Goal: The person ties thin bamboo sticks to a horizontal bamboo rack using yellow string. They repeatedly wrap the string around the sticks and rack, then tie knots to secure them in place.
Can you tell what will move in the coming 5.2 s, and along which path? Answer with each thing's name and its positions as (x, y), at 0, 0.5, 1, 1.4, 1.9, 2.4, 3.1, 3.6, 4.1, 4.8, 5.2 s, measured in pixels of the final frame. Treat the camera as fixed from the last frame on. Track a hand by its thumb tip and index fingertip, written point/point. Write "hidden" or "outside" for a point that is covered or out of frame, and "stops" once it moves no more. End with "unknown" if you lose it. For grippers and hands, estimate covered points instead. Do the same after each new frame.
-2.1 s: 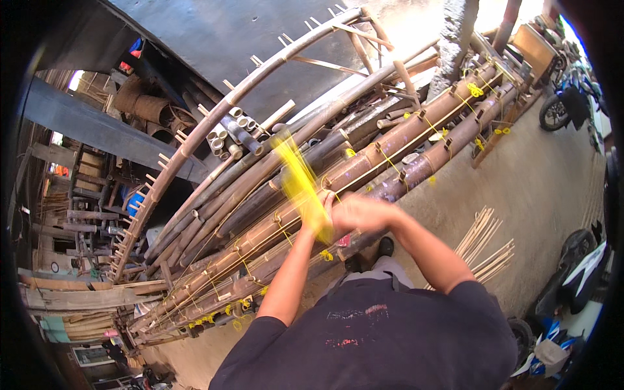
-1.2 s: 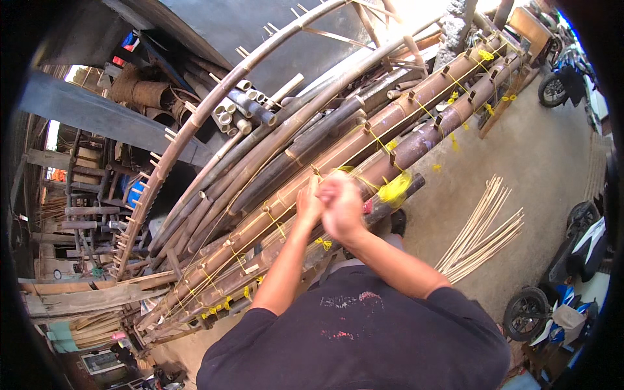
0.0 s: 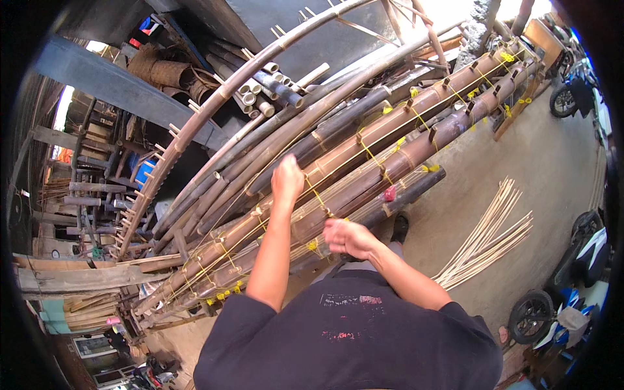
yellow string with bundled ends: (317, 198) (279, 189) (310, 194) (318, 191) (318, 191) (318, 191) (318, 191) (318, 191) hidden hidden hidden
yellow string with bundled ends: hidden (267, 228) (269, 232) (272, 235) (242, 223) (264, 239) (254, 243) stops
yellow string with bundled ends: hidden hidden hidden hidden (222, 258) (222, 258) (242, 240) (226, 271) (230, 264) stops
yellow string with bundled ends: hidden hidden hidden hidden hidden hidden (205, 274) (205, 274) (195, 270) (181, 264) (203, 285)
left hand: (299, 159)/(299, 161) (310, 189)/(310, 188) (289, 148)/(293, 152) (255, 195)/(255, 191) (267, 222)/(271, 219) (248, 192)/(254, 191) (233, 253)/(232, 246) (231, 250)/(234, 248) (219, 217)/(221, 211) (212, 267)/(215, 264) (198, 256)/(205, 254)
right hand: (342, 225)/(337, 225) (277, 162)/(289, 169) (321, 247)/(330, 247) (292, 262)/(286, 258) (237, 208)/(251, 202) (276, 276)/(287, 276) (198, 256)/(200, 262) (235, 295)/(246, 295) (244, 299)/(244, 293) (181, 256)/(193, 253) (220, 306)/(231, 307)

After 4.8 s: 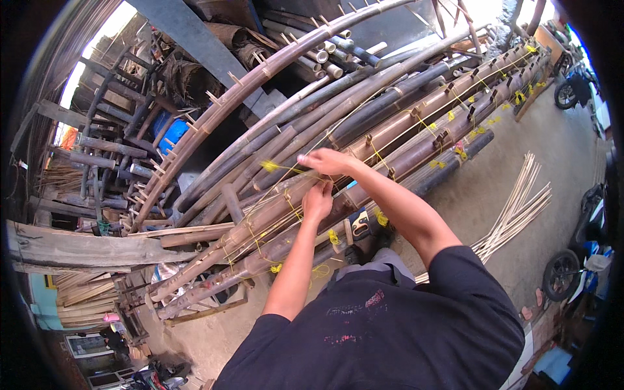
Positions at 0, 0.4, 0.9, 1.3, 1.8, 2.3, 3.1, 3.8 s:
thin bamboo stick: (400, 137) (400, 137) (400, 137) (382, 146) (389, 144) (394, 139) (389, 150) (389, 150)
yellow string with bundled ends: (297, 171) (338, 193) (331, 175) stops
yellow string with bundled ends: (293, 208) (293, 208) (293, 208) (293, 208) (293, 208) (293, 208) (298, 220) (301, 224)
left hand: (331, 184)/(328, 185) (322, 161)/(327, 163) (254, 187)/(251, 188) (232, 254)/(227, 251) (248, 286)/(245, 284) (242, 249)/(238, 239) (299, 216)/(295, 212) (294, 206)/(296, 208)
right hand: (304, 155)/(311, 161) (337, 238)/(348, 241) (331, 220)/(329, 213) (300, 209)/(308, 202) (302, 207)/(312, 199) (300, 205)/(308, 197) (324, 220)/(317, 220) (297, 257)/(308, 259)

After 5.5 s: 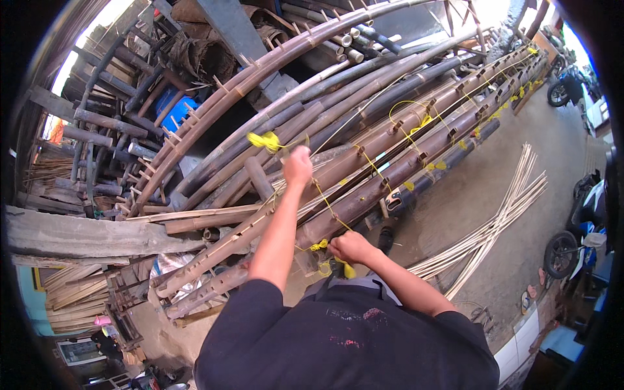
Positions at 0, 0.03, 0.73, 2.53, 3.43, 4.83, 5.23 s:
yellow string with bundled ends: (275, 195) (275, 195) (213, 172) (293, 172) (345, 242) hidden hidden
left hand: (306, 145)/(309, 150) (305, 149)/(305, 152) (290, 220)/(287, 212) (245, 193)/(249, 194) (328, 131)/(322, 127) (493, 238)/(491, 232) (498, 239)/(497, 234)
right hand: (329, 246)/(337, 248) (331, 245)/(338, 248) (244, 207)/(248, 211) (276, 185)/(282, 191) (388, 246)/(377, 244) (482, 237)/(479, 238) (480, 240)/(480, 242)

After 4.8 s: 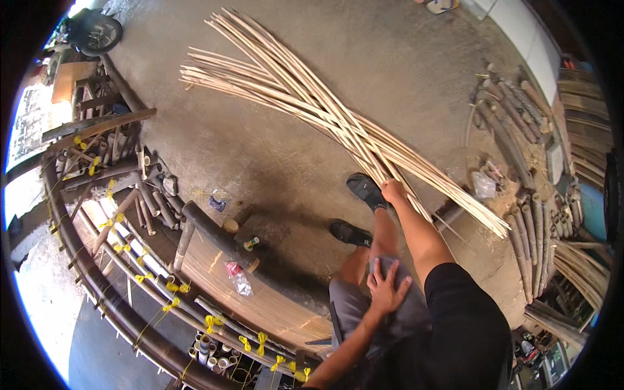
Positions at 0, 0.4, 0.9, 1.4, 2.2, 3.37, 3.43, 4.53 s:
thin bamboo stick: hidden (345, 105) outside hidden (188, 373) (62, 281) (61, 287) (56, 252)
yellow string with bundled ends: hidden hidden hidden hidden (74, 323) (58, 230) (63, 234) (53, 213)
left hand: (408, 278)/(395, 262) (410, 268)/(398, 252) (378, 260)/(368, 252) outside/(216, 380) outside (73, 259)/(78, 260) (69, 262)/(75, 264) (63, 225)/(66, 225)
right hand: (385, 185)/(386, 187) (381, 157)/(384, 155) (345, 108)/(352, 104) unknown

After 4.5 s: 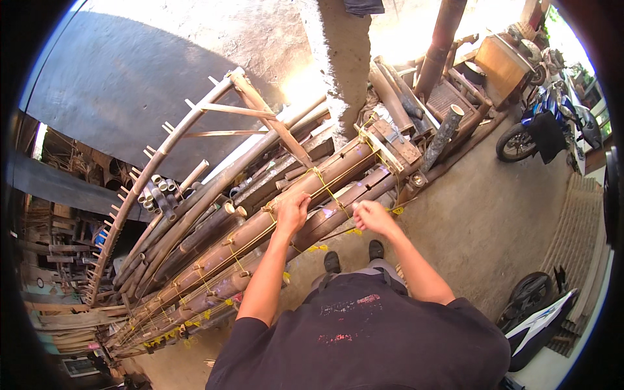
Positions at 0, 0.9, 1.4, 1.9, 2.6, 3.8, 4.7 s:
thin bamboo stick: (268, 230) (274, 224) (251, 241) stops
yellow string with bundled ends: (331, 195) (296, 177) (320, 175) (305, 140) (329, 155) (328, 190) (328, 190)
yellow string with bundled ends: (375, 152) (375, 152) (375, 152) hidden hidden (376, 192) (280, 174)
left hand: (309, 200)/(308, 197) (326, 188)/(325, 188) (303, 138)/(308, 141) (253, 132)/(254, 114) (229, 366)/(265, 367) (364, 166)/(363, 160) (366, 165)/(362, 166)
right hand: (355, 204)/(356, 217) (299, 159)/(302, 167) (338, 221)/(347, 233) (332, 128)/(325, 136) (307, 157)/(306, 161) (424, 189)/(419, 190) (342, 159)/(344, 179)

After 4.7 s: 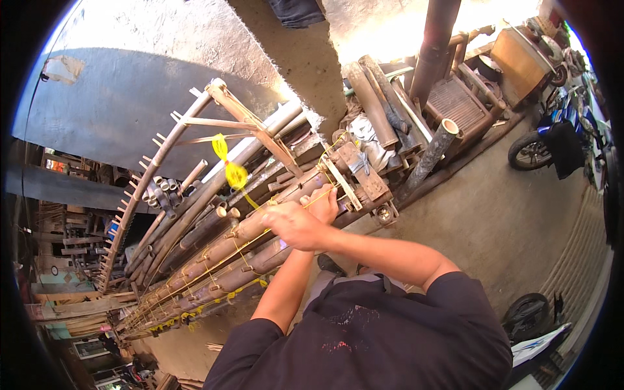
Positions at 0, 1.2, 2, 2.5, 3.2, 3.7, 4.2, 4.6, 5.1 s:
yellow string with bundled ends: (249, 195) (294, 188) (345, 198) (341, 191) (334, 181) stops
yellow string with bundled ends: hidden hidden hidden hidden (205, 243) (213, 234) (245, 251) (245, 243) (245, 243)
yellow string with bundled ends: (211, 269) (211, 269) (211, 269) (211, 269) (211, 269) (211, 269) (213, 273) (215, 275) (169, 238)
left hand: (333, 190)/(330, 190) (333, 189)/(334, 191) (310, 146)/(309, 149) (248, 247)/(249, 240) (247, 245)/(250, 243) (247, 244)/(251, 242) (234, 205)/(238, 206) (218, 266)/(218, 259) (215, 260)/(220, 258)
right hand: (267, 215)/(275, 230) (319, 111)/(314, 120) (349, 249)/(355, 249) (266, 268)/(258, 270) (169, 235)/(174, 234) (213, 216)/(222, 228) (259, 285)/(268, 285) (242, 278)/(236, 278) (186, 274)/(197, 278)

